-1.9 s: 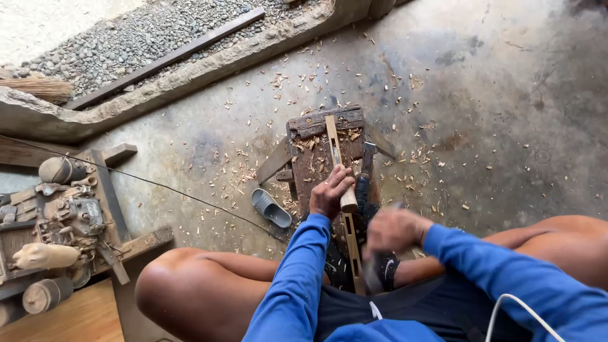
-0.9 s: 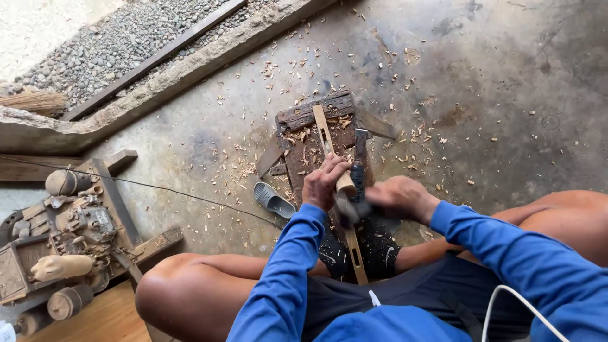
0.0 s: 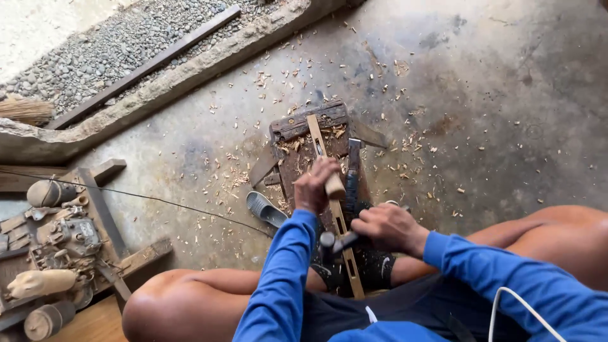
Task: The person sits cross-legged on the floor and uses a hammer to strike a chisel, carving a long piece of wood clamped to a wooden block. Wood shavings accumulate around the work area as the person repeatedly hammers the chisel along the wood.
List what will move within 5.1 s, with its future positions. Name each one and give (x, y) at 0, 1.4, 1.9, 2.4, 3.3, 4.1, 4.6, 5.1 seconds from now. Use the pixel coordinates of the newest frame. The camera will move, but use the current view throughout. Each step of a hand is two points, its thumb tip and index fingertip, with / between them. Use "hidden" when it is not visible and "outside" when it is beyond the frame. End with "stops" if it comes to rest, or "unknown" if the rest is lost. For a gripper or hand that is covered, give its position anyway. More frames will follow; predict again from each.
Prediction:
claw hammer: (353, 237) (404, 160) (459, 109) (448, 118) (424, 119) (344, 144) (348, 155) (360, 121)
chisel with wooden handle: (330, 178) (318, 162) (303, 100) (276, 121) (307, 115) (313, 143) (306, 147) (310, 114)
left hand: (334, 177)/(336, 166) (339, 166)/(328, 151) (310, 77)/(307, 82) (273, 98)/(272, 99) (325, 104)/(317, 101) (333, 141)/(321, 130) (324, 145)/(315, 136) (314, 109)/(312, 114)
right hand: (361, 230)/(364, 228) (396, 175)/(403, 173) (459, 117)/(444, 136) (445, 116)/(431, 138) (421, 117)/(412, 139) (339, 158)/(357, 156) (343, 168)/(360, 166) (352, 129)/(350, 142)

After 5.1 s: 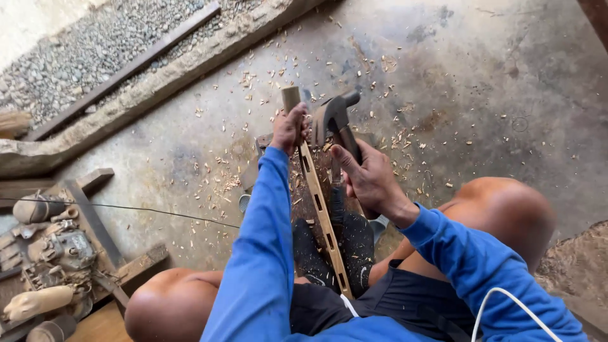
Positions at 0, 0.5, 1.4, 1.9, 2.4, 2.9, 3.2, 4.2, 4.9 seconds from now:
claw hammer: (346, 138) (344, 139) (305, 60) (308, 63) (311, 106) (384, 187) (374, 201) (325, 176) (384, 177)
chisel with wooden handle: (295, 114) (278, 123) (290, 119) (293, 114) (293, 117) (289, 151) (292, 150) (296, 161) (314, 218)
left hand: (299, 109)/(297, 113) (292, 111)/(281, 109) (301, 111)/(287, 104) (303, 111)/(290, 103) (309, 122)/(296, 113) (311, 144)/(303, 145) (311, 144)/(304, 145) (308, 152)/(305, 150) (337, 222)/(327, 227)
right hand: (337, 150)/(337, 159) (337, 142)/(342, 160) (301, 66)/(299, 56) (292, 105)/(310, 102) (305, 116)/(327, 117) (377, 189)/(378, 203) (370, 208)/(372, 223) (313, 198)/(322, 171) (381, 190)/(379, 199)

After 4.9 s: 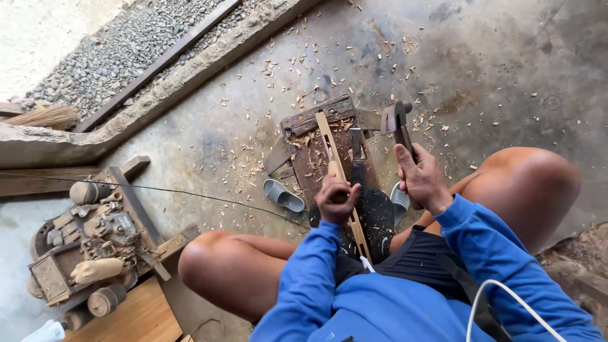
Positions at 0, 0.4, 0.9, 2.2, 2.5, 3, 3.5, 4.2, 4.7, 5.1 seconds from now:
claw hammer: (402, 138) (401, 140) (396, 146) (368, 198) (369, 217) (363, 220) (364, 219) (382, 239) (364, 196) (367, 203)
chisel with wooden handle: (335, 181) (332, 200) (333, 180) (338, 168) (340, 170) (343, 175) (342, 168) (341, 172) (340, 168) (338, 165)
left hand: (357, 184)/(348, 189) (340, 194)/(336, 184) (336, 195)/(335, 179) (334, 161)/(346, 166) (340, 166)/(349, 172) (345, 169)/(351, 173) (343, 154)/(349, 159) (347, 167)/(347, 171) (347, 167)/(346, 169) (333, 175)/(332, 167)
right hand: (399, 149)/(396, 161) (397, 145)/(394, 161) (392, 154)/(389, 165) (374, 206)/(379, 191) (375, 231)/(376, 221) (375, 206)/(375, 202) (376, 226)/(374, 209) (376, 235)/(375, 226) (372, 208)/(374, 203) (373, 213)/(376, 197)

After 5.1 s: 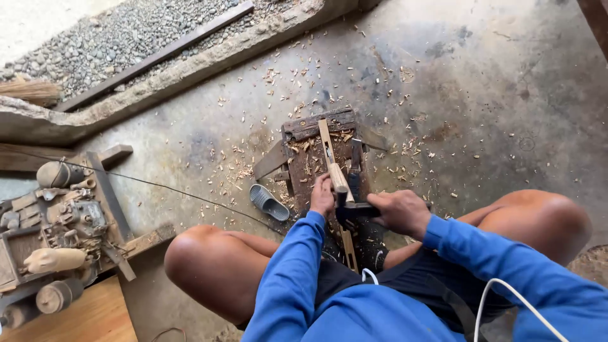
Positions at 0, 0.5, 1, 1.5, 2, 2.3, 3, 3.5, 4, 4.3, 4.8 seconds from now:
claw hammer: (366, 210) (396, 174) (399, 167) (347, 150) (426, 145) (420, 136) (427, 143) (432, 151) (441, 156) (427, 159) (411, 161)
chisel with wooden handle: (335, 173) (309, 131) (315, 132) (323, 141) (320, 110) (319, 102) (312, 163) (307, 174) stops
wide chisel with black handle: (355, 169) (355, 169) (355, 169) (355, 169) (355, 169) (355, 169) (355, 169) (360, 167) (348, 149) (313, 128) (320, 129)
left hand: (330, 182)/(330, 175) (322, 126)/(311, 120) (331, 134)/(321, 123) (340, 151)/(336, 131) (332, 112)/(329, 103) (324, 95)/(323, 96) (323, 165)/(308, 168) (364, 187)/(354, 166) (337, 164)/(330, 142) (328, 125)/(313, 116) (339, 125)/(327, 117)
right hand: (371, 220)/(376, 205) (385, 181)/(396, 179) (386, 175)/(396, 174) (354, 163)/(363, 158) (412, 150)/(412, 153) (415, 137)/(411, 150) (421, 139)/(416, 151) (428, 144)/(423, 157) (437, 147)/(429, 158) (420, 152)/(415, 164) (402, 158)/(402, 169)

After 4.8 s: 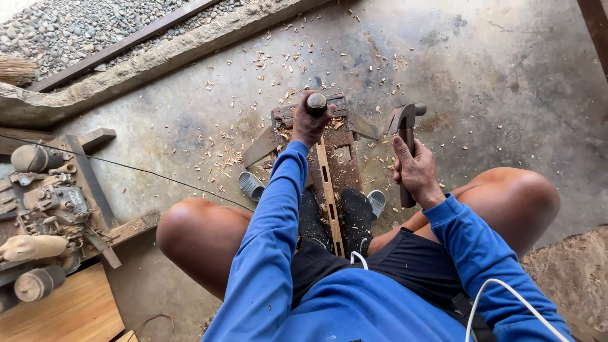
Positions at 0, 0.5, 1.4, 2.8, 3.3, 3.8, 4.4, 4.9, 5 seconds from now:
claw hammer: (406, 143) (437, 96) (355, 138) (368, 148) (336, 119) (382, 147) (377, 144) (385, 131) (397, 159)
wide chisel with black handle: (315, 108) (323, 116) (322, 115) (309, 121) (315, 120) (320, 118) (302, 104) (319, 120) (323, 120)
left hand: (335, 106)/(322, 97) (340, 115)/(329, 104) (341, 117)/(330, 102) (333, 113)/(323, 108) (333, 116)/(329, 104) (341, 115)/(333, 106) (324, 98)/(316, 99) (336, 114)/(327, 112) (339, 114)/(329, 110)
right hand: (397, 139)/(396, 151) (407, 118)/(408, 114) (349, 154)/(365, 154) (359, 161)/(362, 161) (331, 140)/(346, 132) (337, 143)/(355, 137) (369, 160)/(375, 166) (373, 155)/(378, 144) (384, 159)/(372, 159)

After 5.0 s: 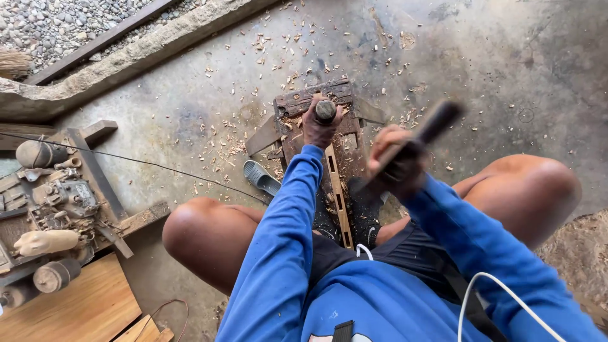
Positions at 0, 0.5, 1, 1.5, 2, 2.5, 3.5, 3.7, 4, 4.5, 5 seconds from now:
claw hammer: (404, 154) (347, 118) (434, 166) (435, 160) (421, 168) (407, 165) (400, 169) (396, 170) (392, 167) (384, 182) (372, 184)
chisel with wooden handle: (299, 147) (299, 147) (299, 147) (299, 147) (299, 147) (299, 147) (282, 106) (288, 113) (330, 139) (337, 151) (338, 149)
wide chisel with black handle: (325, 115) (323, 112) (347, 159) (360, 149) (350, 148) stops
left hand: (341, 107)/(331, 103) (337, 115)/(331, 100) (367, 164)/(358, 153) (359, 167)/(372, 159) (348, 158)/(350, 138) (337, 155)/(333, 127) (282, 98)/(263, 88) (306, 105)/(294, 99) (343, 136)/(338, 130) (347, 161)/(347, 149) (347, 159)/(349, 148)
right hand: (390, 155)/(377, 155) (346, 135)/(367, 133) (426, 170)/(419, 181) (434, 162)/(424, 176) (420, 168)/(411, 182) (408, 162)/(398, 178) (397, 170)/(392, 185) (392, 171)/(390, 186) (387, 171)/(387, 186) (374, 195)/(382, 182) (376, 192)/(378, 178)

